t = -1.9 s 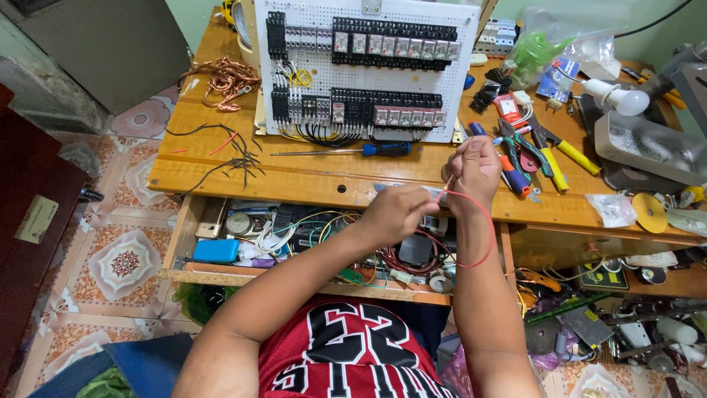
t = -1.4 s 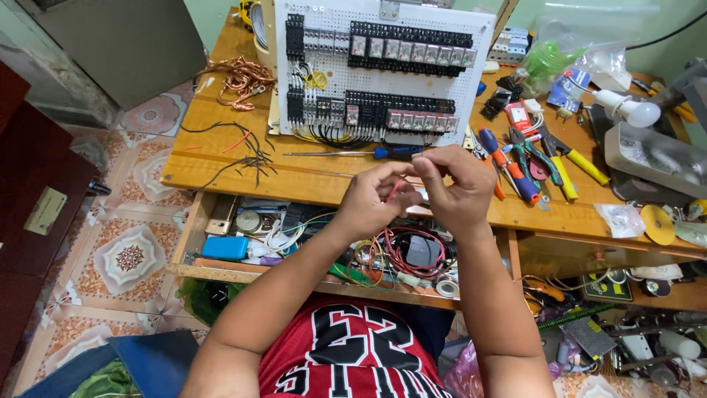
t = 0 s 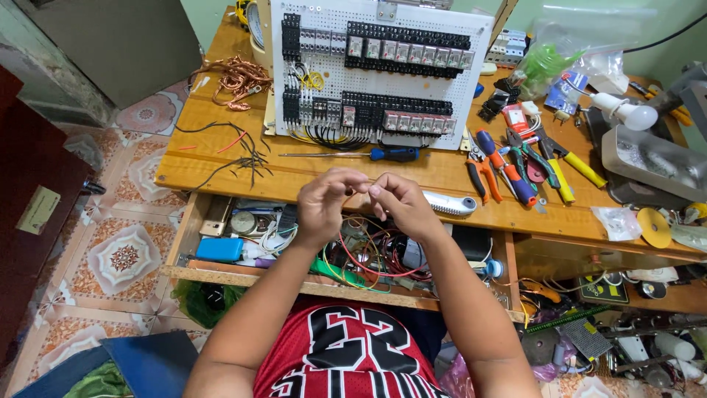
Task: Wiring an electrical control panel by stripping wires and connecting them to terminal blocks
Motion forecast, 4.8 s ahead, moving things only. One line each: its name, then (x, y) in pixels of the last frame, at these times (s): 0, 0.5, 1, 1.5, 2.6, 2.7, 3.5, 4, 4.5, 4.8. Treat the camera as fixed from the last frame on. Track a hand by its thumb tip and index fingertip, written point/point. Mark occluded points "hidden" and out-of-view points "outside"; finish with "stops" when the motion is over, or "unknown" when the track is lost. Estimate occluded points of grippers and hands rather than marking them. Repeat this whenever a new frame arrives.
red wire with exposed copper core: (371, 190) (366, 195) (374, 191) (392, 185) (404, 176) (404, 173) (406, 167) (673, 259) outside outside
left hand: (342, 185)/(365, 181) (311, 161)/(335, 180) (307, 161)/(333, 174) (346, 179)/(372, 194) (379, 180)/(383, 189) (386, 190)/(387, 198) (393, 193)/(393, 206) (644, 275)/(648, 262) outside (640, 395)/(615, 380)
right hand: (373, 188)/(373, 200) (375, 190)/(374, 178) (362, 208)/(364, 177) (384, 178)/(378, 181) (392, 171)/(390, 174) (396, 166)/(392, 173) (413, 146)/(410, 155) (657, 286)/(673, 248) outside (646, 386)/(641, 389)

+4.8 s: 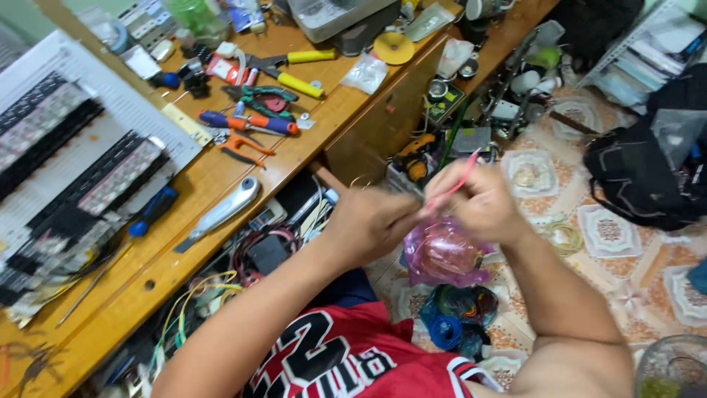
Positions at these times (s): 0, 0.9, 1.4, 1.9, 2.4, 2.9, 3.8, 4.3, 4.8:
red wire with exposed copper core: (455, 186) (424, 234) (417, 205) (444, 176) (433, 187) (436, 162) (409, 125) (360, 115) (299, 146)
left hand: (424, 218)/(410, 221) (393, 251)/(377, 253) (386, 223)/(385, 213) (405, 164)/(412, 159) (414, 176)/(410, 173) (417, 165)/(415, 179) (385, 142)/(384, 148) (329, 146)/(336, 164) (281, 228)/(307, 224)
right hand: (429, 202)/(434, 204) (414, 245)/(418, 240) (396, 206)/(398, 203) (430, 174)/(432, 170) (423, 180)/(422, 176) (426, 161)/(427, 156) (399, 116)/(401, 125) (363, 98)/(372, 107) (309, 104)/(317, 115)

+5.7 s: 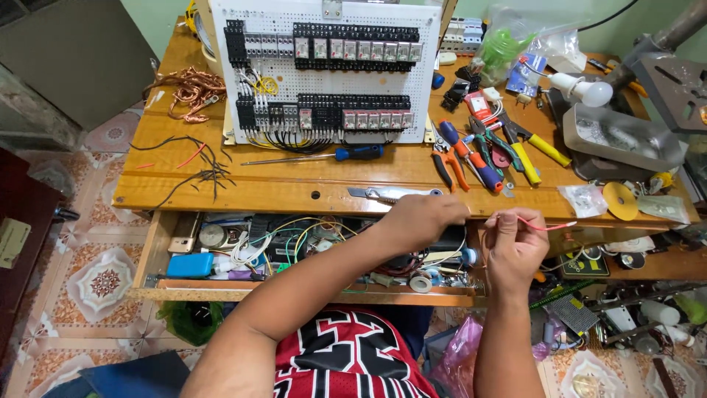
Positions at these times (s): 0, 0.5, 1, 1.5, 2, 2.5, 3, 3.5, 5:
red wire with exposed copper core: (519, 219) (500, 226) (505, 215) (512, 199) (524, 202) (533, 236) (510, 264) (497, 268) (556, 229)
left hand: (457, 217)/(470, 218) (484, 243)/(472, 250) (478, 236)/(480, 245) (473, 232)/(465, 243) (469, 224)/(465, 238) (488, 256)/(480, 260) (502, 232)/(509, 247) (486, 211)/(490, 230) (537, 279)/(528, 284)
right hand: (509, 206)/(504, 217) (516, 207)/(507, 218) (525, 197)/(516, 204) (538, 177)/(526, 185) (553, 183)/(542, 193) (514, 244)/(524, 220) (514, 273)/(512, 256) (498, 259)/(511, 259) (568, 212)/(564, 216)

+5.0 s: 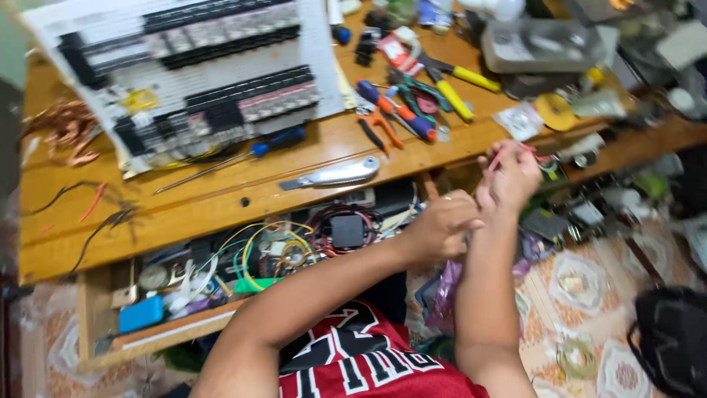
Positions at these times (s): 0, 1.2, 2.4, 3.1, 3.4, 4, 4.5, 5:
red wire with exposed copper core: (495, 164) (460, 263) (546, 227) (515, 177) (508, 189) (569, 181) (516, 194) (476, 251)
left hand: (482, 224)/(477, 230) (484, 215)/(488, 233) (444, 197)/(453, 215) (473, 274)/(487, 274) (470, 293)/(474, 286) (477, 310)/(476, 315) (501, 224)/(497, 251) (493, 186)/(505, 208)
right hand: (506, 140)/(504, 145) (465, 212)/(464, 175) (541, 224)/(535, 217) (527, 162)/(515, 170) (519, 151)/(531, 155) (602, 146)/(592, 153) (517, 165)/(516, 167) (453, 237)/(467, 230)

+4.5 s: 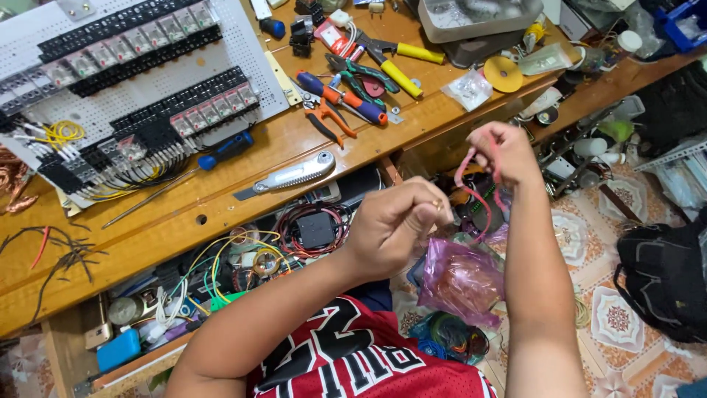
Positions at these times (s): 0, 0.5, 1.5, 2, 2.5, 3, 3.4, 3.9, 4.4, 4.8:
red wire with exposed copper core: (466, 166) (432, 230) (525, 169) (499, 200) (474, 188) (496, 170) (506, 164) (464, 253) (433, 268) (446, 201)
left hand: (437, 203)/(441, 229) (421, 166)/(439, 185) (381, 136)/(393, 157) (445, 233)/(440, 243) (444, 272)/(457, 274) (440, 295)/(439, 306) (436, 290)/(432, 301) (430, 255)/(449, 261) (430, 172)/(449, 190) (330, 130)/(367, 143)
right hand: (471, 135)/(471, 137) (417, 218)/(430, 208) (544, 178)/(551, 169) (552, 137)/(541, 150) (510, 126)/(499, 134) (527, 131)/(528, 134) (517, 134)/(509, 142) (474, 204)/(476, 211) (428, 238)/(427, 232) (471, 185)/(472, 180)

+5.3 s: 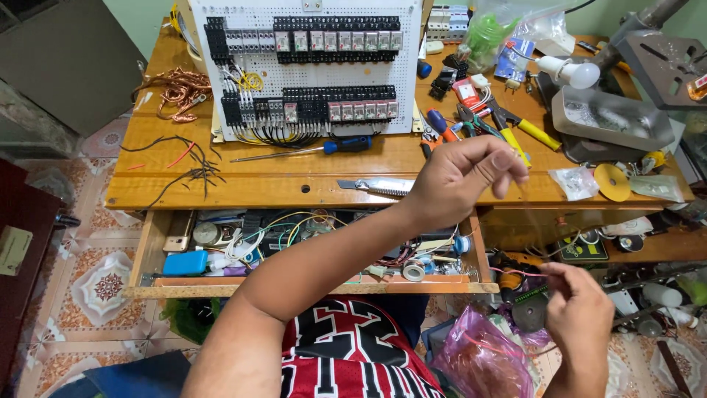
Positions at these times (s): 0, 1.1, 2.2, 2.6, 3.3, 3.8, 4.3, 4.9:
red wire with exposed copper core: (536, 274) (467, 223) (462, 219) (462, 227) (474, 227) (471, 226) (454, 208) (430, 234)
left hand: (507, 157)/(525, 171) (454, 225)/(470, 225) (453, 206)/(457, 208) (448, 228)/(458, 222) (461, 223)/(464, 214) (456, 240)/(465, 233) (430, 166)/(441, 153) (448, 186)/(458, 179)
right hand: (562, 291)/(545, 267) (474, 226)/(473, 221) (464, 218)/(466, 214) (467, 219)/(464, 213) (476, 205)/(476, 203) (474, 215)/(470, 212) (458, 193)/(449, 191) (438, 247)/(430, 240)

